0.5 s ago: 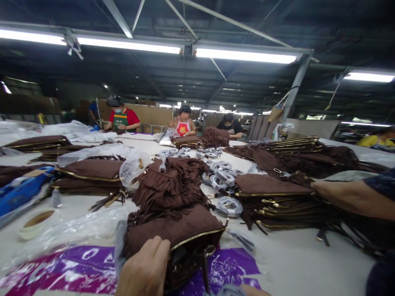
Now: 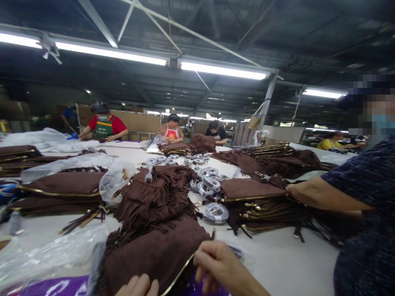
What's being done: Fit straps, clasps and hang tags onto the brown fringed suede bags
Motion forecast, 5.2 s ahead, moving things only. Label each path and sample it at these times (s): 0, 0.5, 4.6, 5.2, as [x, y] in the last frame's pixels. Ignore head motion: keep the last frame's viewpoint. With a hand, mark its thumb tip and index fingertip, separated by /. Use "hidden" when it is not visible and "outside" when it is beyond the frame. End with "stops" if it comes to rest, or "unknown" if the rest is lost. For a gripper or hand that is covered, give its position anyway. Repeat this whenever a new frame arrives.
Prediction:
brown fringed suede bag: [154, 257] [151, 270] [180, 269] [180, 269]
brown paper hang tag with string: hidden hidden [155, 170] [181, 196]
right hand: [195, 249]/[194, 260] [218, 238]/[219, 247] unknown

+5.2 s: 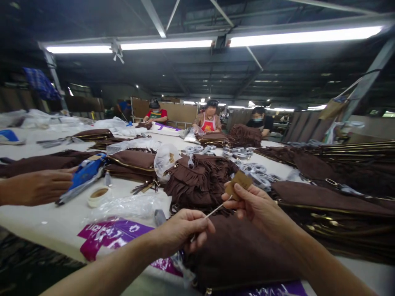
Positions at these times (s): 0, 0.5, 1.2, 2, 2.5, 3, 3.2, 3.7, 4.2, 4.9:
brown paper hang tag with string: [238, 185] [227, 228] [222, 234] [216, 241] [214, 238] [212, 235] [211, 233] [210, 233] [210, 233] hidden
left hand: [214, 221]/[213, 232] [200, 235]/[196, 239] [192, 251]/[188, 262] [190, 267]/[191, 280] [181, 260]/[189, 270] [181, 259]/[189, 267] [181, 261]/[189, 266] [182, 258]/[190, 257] [179, 256]/[188, 255] [182, 273]/[186, 280]
right hand: [228, 188]/[225, 190] [238, 219]/[239, 210] [197, 249]/[197, 256] [206, 272]/[209, 284] [198, 254]/[204, 265] [194, 260]/[200, 269] [197, 266]/[198, 271] [197, 259]/[201, 277] [193, 265]/[185, 255] [192, 267]/[188, 257]

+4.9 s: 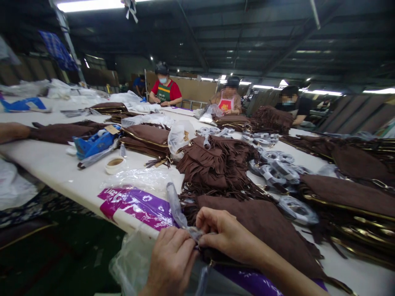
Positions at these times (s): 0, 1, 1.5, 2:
left hand: [193, 246]/[196, 253] [180, 219]/[179, 228] [194, 234]/[191, 243] [197, 233]/[187, 240]
right hand: [203, 243]/[199, 233] [193, 230]/[194, 237] [198, 231]/[199, 239] [199, 232]/[195, 236]

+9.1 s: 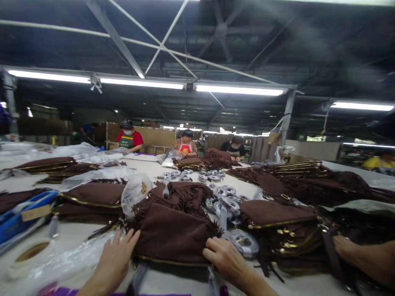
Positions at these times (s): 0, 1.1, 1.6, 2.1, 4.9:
brown fringed suede bag: [173, 236] [180, 242] [182, 244] [178, 237] [172, 239]
left hand: [116, 256]/[139, 233] [139, 281]/[155, 273] outside/[184, 262] unknown
right hand: [211, 254]/[209, 259] [229, 275]/[218, 267] outside [143, 252]/[140, 262] unknown

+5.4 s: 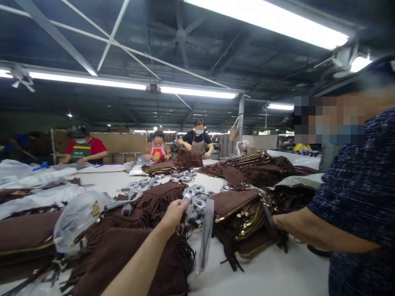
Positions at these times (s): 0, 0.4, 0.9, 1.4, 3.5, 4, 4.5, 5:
brown fringed suede bag: [133, 261] [133, 261] [133, 261] [133, 261] [135, 261] [134, 271] stops
coiled strap in plastic wrap with gold clasps: [187, 200] [158, 234] [157, 257] [159, 276] hidden hidden hidden hidden
left hand: [194, 208]/[194, 214] [150, 217]/[158, 225] [145, 239]/[155, 250] [153, 261]/[158, 276] unknown

